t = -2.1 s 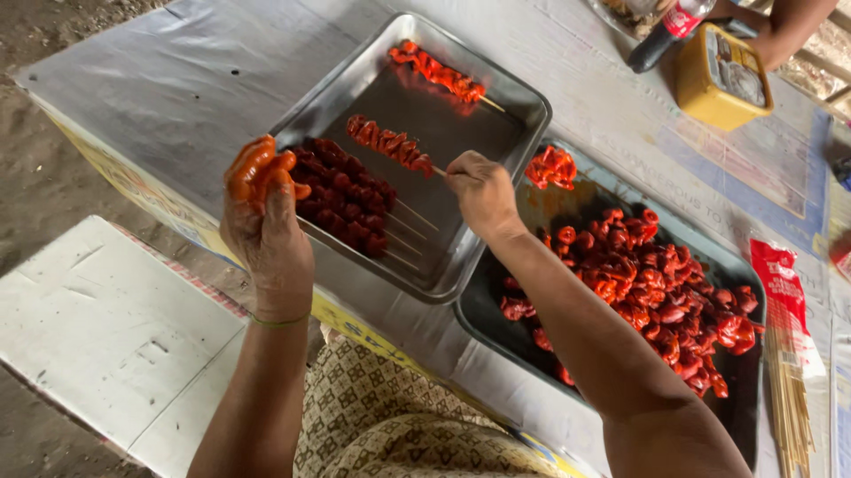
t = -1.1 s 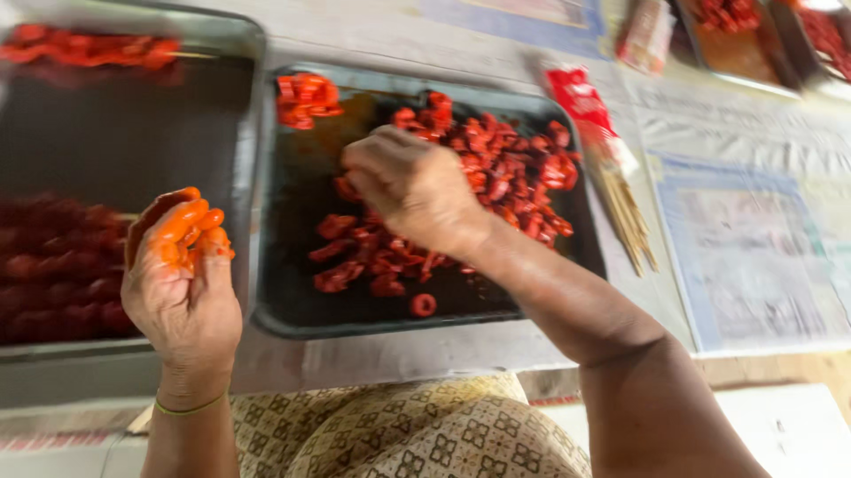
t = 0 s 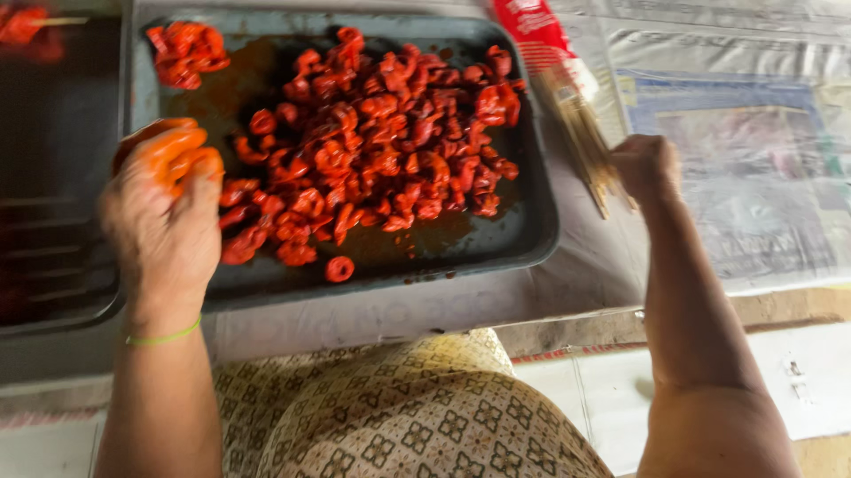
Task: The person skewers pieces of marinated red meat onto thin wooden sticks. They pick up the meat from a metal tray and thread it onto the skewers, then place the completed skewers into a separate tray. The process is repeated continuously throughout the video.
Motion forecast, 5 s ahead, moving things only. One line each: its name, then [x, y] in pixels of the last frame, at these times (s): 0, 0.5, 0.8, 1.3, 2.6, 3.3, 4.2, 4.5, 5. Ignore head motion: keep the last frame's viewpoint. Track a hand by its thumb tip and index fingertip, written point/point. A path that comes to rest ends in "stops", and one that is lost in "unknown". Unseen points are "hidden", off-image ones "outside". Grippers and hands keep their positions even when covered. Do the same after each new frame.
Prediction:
bamboo skewer: [605, 149] [620, 145] [630, 143] hidden [402, 143] [413, 149] [408, 170] [404, 183] [398, 182]
crinkled red meat piece: hidden hidden hidden [236, 224] [284, 124] [304, 134] [328, 165] [339, 177] [344, 176]
left hand: [207, 159]/[193, 134] [211, 198]/[197, 184] [248, 200]/[240, 188] [235, 248]/[229, 248] [261, 120]/[269, 106] [285, 133]/[299, 124] [317, 154]/[330, 149] [331, 178]/[337, 173] [340, 177]/[343, 167]
right hand: [614, 156]/[617, 154] [649, 177]/[649, 173] [667, 175]/[661, 175] [691, 171]/[686, 164] [472, 166]/[468, 156] [482, 166]/[477, 156] [474, 176]/[466, 167] [465, 181]/[457, 176] [456, 185]/[451, 182]

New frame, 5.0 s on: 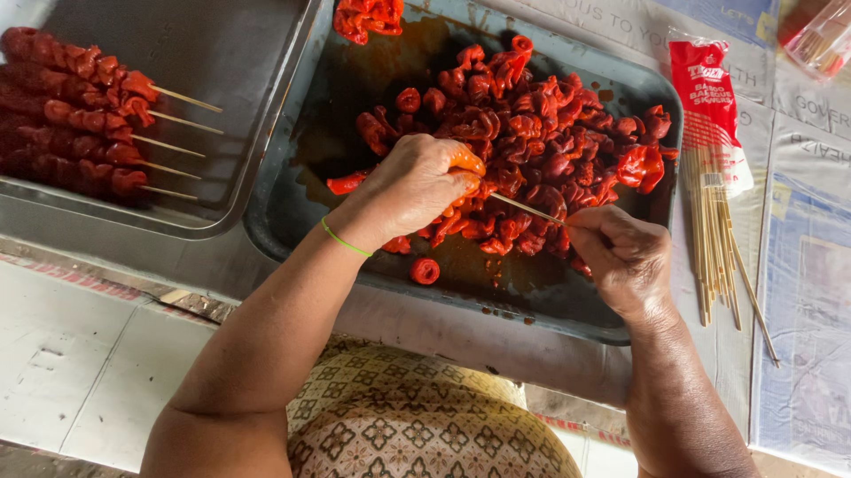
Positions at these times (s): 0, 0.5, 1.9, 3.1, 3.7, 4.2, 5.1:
bamboo skewer: [519, 204] [525, 181] [604, 120] [608, 119] [602, 118] [613, 112] [517, 190]
crinkled red meat piece: [475, 182] [485, 141] [619, 156] [621, 149] [620, 151] [630, 149] [545, 207]
flat red meat piece: hidden hidden hidden [372, 181] [377, 191] [309, 91] [338, 112]
tubular red meat piece: [348, 183] [348, 183] [348, 183] [348, 183] [348, 183] [348, 183] [423, 131]
left hand: [471, 182]/[475, 173] [463, 113]/[483, 95] [395, 211]/[396, 186] [350, 44]/outside [357, 198]/[347, 191] [318, 149]/[307, 126] [406, 119]/[400, 94]
right hand: [577, 229]/[573, 225] [573, 224]/[570, 216] [630, 189]/[637, 187] [633, 182]/[645, 183] [634, 187]/[640, 184] [642, 184]/[652, 183] [578, 238]/[577, 230]

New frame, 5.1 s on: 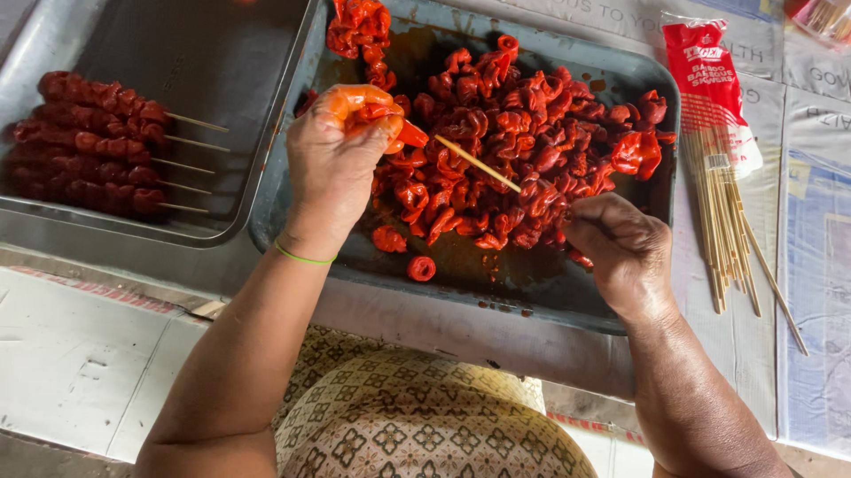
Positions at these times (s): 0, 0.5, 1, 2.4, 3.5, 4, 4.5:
bamboo skewer: [509, 183] [501, 191] [500, 186] [495, 189] [610, 93] [594, 105] [596, 109]
crinkled red meat piece: [537, 198] [530, 204] [528, 204] [527, 206] [633, 158] stops
tubular red meat piece: [403, 130] [417, 144] [427, 147] [440, 156] [616, 112] [600, 119] [601, 120]
left hand: [394, 121]/[386, 99] [422, 141]/[410, 125] [422, 139]/[416, 122] [428, 135]/[433, 113] [385, 151]/[393, 137] [365, 169]/[365, 162] [347, 31]/[336, 7]
right hand: [572, 226]/[569, 218] [561, 228]/[562, 224] [559, 225]/[559, 222] [554, 227]/[552, 222] [641, 176]/[649, 180] [638, 183]/[646, 179] [632, 180]/[645, 178]

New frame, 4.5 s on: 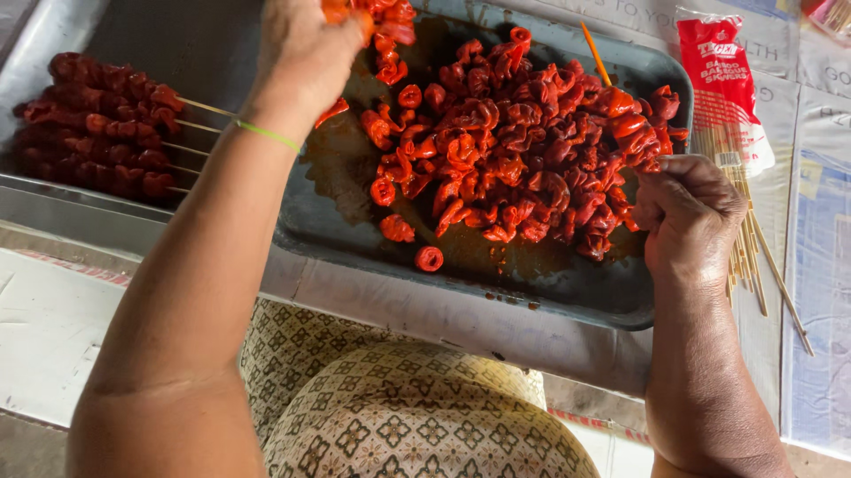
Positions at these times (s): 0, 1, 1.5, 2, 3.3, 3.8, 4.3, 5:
bamboo skewer: [616, 98] [609, 90] [557, 128] [503, 169] [508, 164] [507, 161] [502, 160] [687, 92]
crinkled red meat piece: [645, 153] [642, 146] [594, 165] [546, 195] [550, 193] [549, 190] [543, 193] [688, 141]
tubular red meat piece: [621, 109] [616, 102] [562, 135] [510, 175] [514, 169] [514, 166] [507, 166] [686, 108]
red meat piece: hidden [356, 193] [407, 158] [415, 125] [441, 117] [450, 121] [461, 126] [684, 69]
left hand: [363, 11]/outside [343, 207]/[355, 199] [404, 157]/[419, 137] [413, 105]/[411, 87] [434, 105]/[429, 82] [436, 122]/[434, 103] [429, 105]/[437, 95] [518, 149]/[517, 111]
right hand: [649, 174]/[664, 172] [654, 171]/[660, 166] [616, 193]/[616, 187] [571, 216]/[573, 211] [574, 214]/[579, 211] [573, 211]/[574, 209] [563, 208]/[565, 206] [691, 162]/[704, 162]

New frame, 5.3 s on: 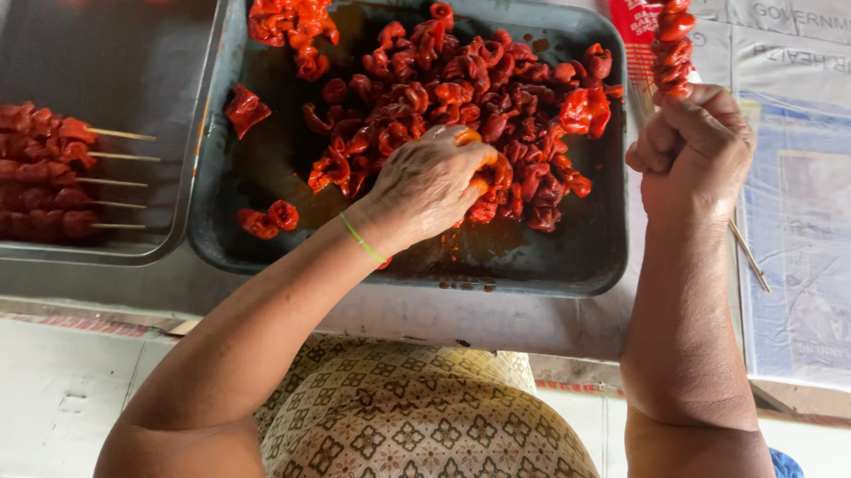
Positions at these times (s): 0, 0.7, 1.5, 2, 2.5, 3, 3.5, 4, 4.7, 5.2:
bamboo skewer: [673, 33] [642, 38] [596, 39] [478, 130] [464, 141] [459, 137] [457, 137] [457, 134] [450, 138] [451, 128]
crinkled red meat piece: [673, 80] [650, 81] [615, 95] [523, 162] [509, 167] [501, 168] [496, 164] [496, 163] [490, 170] [488, 164]
tubular red meat piece: [673, 48] [645, 53] [604, 61] [494, 144] [480, 154] [474, 148] [470, 147] stops
red meat piece: [674, 19] [637, 20] [589, 16] [461, 119] [449, 134] [441, 125] [437, 124] [437, 120] hidden hidden
red meat piece: hidden [447, 125] [437, 89] [342, 62] [345, 66] [351, 70] [339, 64] [375, 68] [394, 97] [425, 107]
left hand: [477, 184]/[485, 159] [413, 135]/[437, 113] [443, 102]/[452, 87] [355, 65]/[351, 55] [353, 69]/[345, 51] [362, 75]/[359, 62] [356, 77]/[345, 54] [380, 69]/[376, 38] [362, 69]/[388, 68] [419, 86]/[439, 87]
right hand: [673, 100]/[687, 109] [652, 101]/[667, 107] [628, 115]/[631, 115] [545, 174]/[543, 164] [534, 183]/[532, 172] [522, 184]/[524, 174] [515, 186]/[516, 174] [515, 181]/[517, 176] [507, 186]/[509, 180] [507, 182]/[508, 175]

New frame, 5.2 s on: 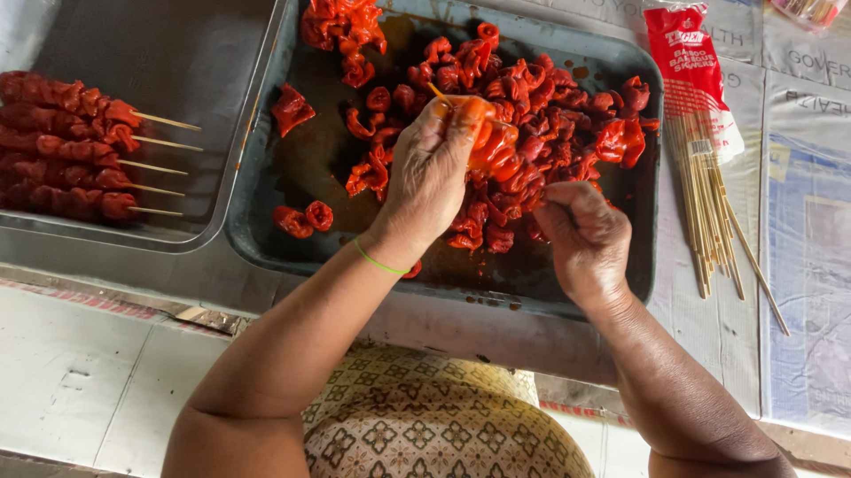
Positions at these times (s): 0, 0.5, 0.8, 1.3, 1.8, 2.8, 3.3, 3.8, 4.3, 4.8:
bamboo skewer: [492, 149] [593, 87] [625, 78] [615, 89] [631, 85] [540, 146] [536, 147] [532, 144] [536, 138] [523, 154]
crinkled red meat piece: [525, 187] [624, 136] [646, 132] [640, 136] [652, 136] [584, 174] [581, 173] [576, 170] [579, 167] [571, 175]
tubular red meat piece: [507, 167] [606, 112] [635, 107] [625, 112] [642, 113] [562, 161] [556, 161] [551, 159] [556, 155] [546, 166]
red meat piece: hidden [592, 87] [627, 78] [615, 86] [632, 87] [542, 147] [538, 147] [535, 145] [540, 141] [528, 156]
red meat piece: [479, 129] [570, 54] [608, 42] [591, 54] [610, 49] [515, 131] [509, 132] [510, 128] [516, 125] [503, 144]
small red meat piece: hidden hidden hidden hidden [518, 121] [463, 100] [466, 106] [478, 114] [479, 103] [459, 121]
left hand: [477, 108]/[493, 111] [467, 245]/[469, 237] [458, 246]/[464, 241] [536, 167]/[525, 170] [516, 129]/[516, 129] [448, 85]/[458, 65] [457, 93]/[466, 75] [471, 100]/[482, 88] [456, 97]/[464, 76] [456, 106]/[465, 93]
right hand: [542, 207]/[544, 200] [635, 165]/[640, 161] [658, 164]/[659, 158] [652, 165]/[655, 160] [667, 167]/[670, 165] [605, 194]/[604, 183] [598, 194]/[598, 183] [589, 195]/[592, 184] [599, 192]/[601, 180] [597, 198]/[597, 188]

